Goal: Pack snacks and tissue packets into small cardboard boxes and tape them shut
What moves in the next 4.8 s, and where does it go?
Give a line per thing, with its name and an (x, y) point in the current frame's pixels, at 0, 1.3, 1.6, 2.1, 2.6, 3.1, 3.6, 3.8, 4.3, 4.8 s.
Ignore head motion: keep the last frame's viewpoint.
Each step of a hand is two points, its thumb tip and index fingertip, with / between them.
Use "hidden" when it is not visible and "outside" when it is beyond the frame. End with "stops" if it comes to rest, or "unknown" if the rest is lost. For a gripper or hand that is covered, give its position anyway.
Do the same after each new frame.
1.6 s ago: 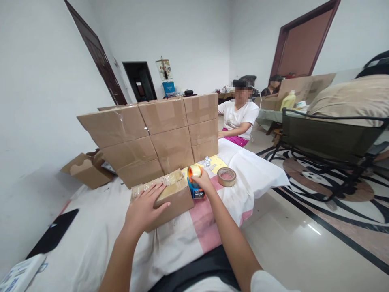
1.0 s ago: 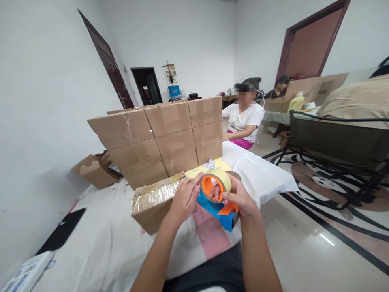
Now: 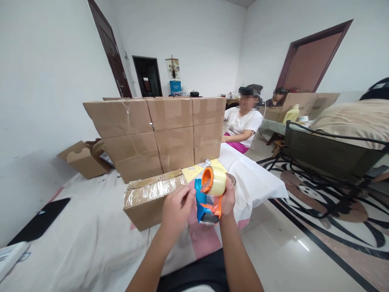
orange and blue tape dispenser: (210, 195) (216, 194) (214, 194) (204, 201) (208, 208) (205, 207) (201, 207) (199, 207) (208, 200) (196, 209)
left hand: (195, 192)/(197, 196) (208, 215)/(206, 197) (204, 213)/(202, 197) (194, 226)/(193, 209) (196, 233)/(184, 210) (195, 232)/(182, 208) (189, 235)/(177, 209) (187, 236)/(177, 210) (177, 229)/(169, 211) (182, 235)/(181, 228)
right hand: (228, 177)/(215, 175) (233, 180)/(227, 176) unknown

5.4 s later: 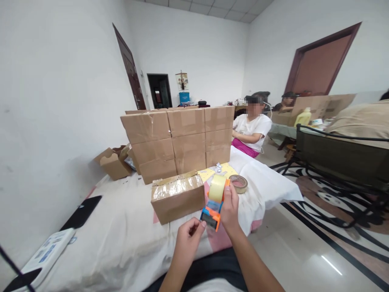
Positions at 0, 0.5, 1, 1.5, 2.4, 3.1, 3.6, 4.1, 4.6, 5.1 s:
orange and blue tape dispenser: (215, 201) (214, 199) (214, 201) (218, 194) (220, 193) (218, 197) (218, 198) (214, 200) stops
left hand: (206, 221)/(199, 235) (203, 224)/(190, 232) (209, 221)/(208, 237) (209, 220)/(203, 235) (212, 218)/(212, 234) (219, 228)/(218, 234) (214, 225)/(218, 237) (210, 226)/(214, 233) (212, 229)/(212, 233) (214, 227)/(212, 231)
right hand: (228, 186)/(225, 181) (225, 185)/(217, 186) (224, 185)/(217, 185) (226, 182)/(223, 183) (232, 178)/(228, 183) (231, 178)/(227, 183) (229, 178)/(227, 184) (225, 180)/(222, 185) stops

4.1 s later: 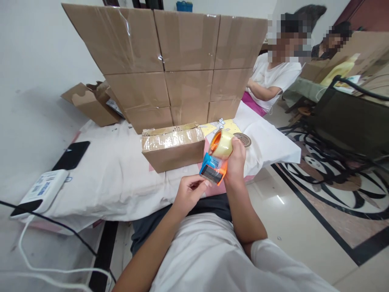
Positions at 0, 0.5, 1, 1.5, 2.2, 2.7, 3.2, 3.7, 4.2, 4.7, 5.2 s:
orange and blue tape dispenser: (216, 157) (216, 156) (216, 156) (217, 157) (216, 157) (216, 159) (216, 161) (215, 160) (234, 159) (213, 145) (206, 143)
left hand: (209, 182)/(211, 187) (210, 184)/(210, 187) (213, 183)/(210, 186) (213, 184)/(211, 186) (205, 174)/(208, 185) (204, 175)/(206, 188) (207, 179)/(207, 192) (205, 177)/(207, 189) (190, 167)/(193, 176) (183, 168)/(192, 169) (186, 172)/(190, 168)
right hand: (234, 136)/(229, 142) (232, 137)/(228, 142) (233, 138)/(228, 142) (234, 137)/(230, 141) (230, 138)/(225, 140) (233, 139)/(227, 141) (232, 141)/(224, 142) (234, 141)/(229, 140) (247, 144)/(235, 145) (212, 122)/(214, 128) (190, 175)/(184, 169)

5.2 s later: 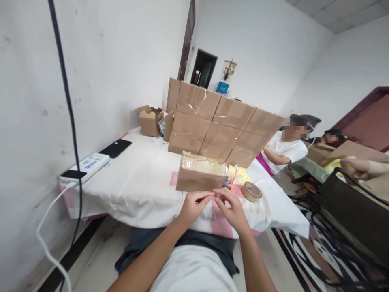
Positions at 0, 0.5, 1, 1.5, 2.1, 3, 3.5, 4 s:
left hand: (211, 198)/(214, 196) (205, 193)/(206, 186) (202, 170)/(204, 155) (200, 180)/(209, 168) (204, 180)/(210, 172) (209, 180)/(212, 170) stops
right hand: (216, 201)/(212, 194) (209, 195)/(208, 198) (213, 166)/(212, 170) (208, 163)/(206, 163) (207, 163)/(205, 165) (207, 165)/(206, 164) (210, 165)/(210, 160) (210, 169)/(208, 161)

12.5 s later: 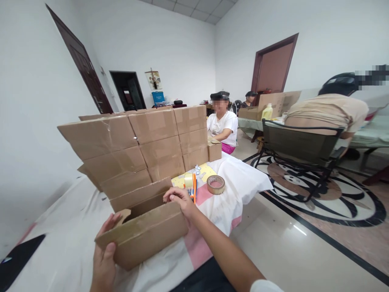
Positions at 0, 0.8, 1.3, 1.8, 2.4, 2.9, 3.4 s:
left hand: (113, 235)/(112, 216) (116, 233)/(111, 216) (117, 233)/(109, 216) (117, 232)/(99, 215) (118, 237)/(120, 229) stops
right hand: (168, 197)/(164, 199) (173, 203)/(168, 195) (175, 203)/(168, 200) (177, 203)/(173, 187) (177, 201)/(173, 200) stops

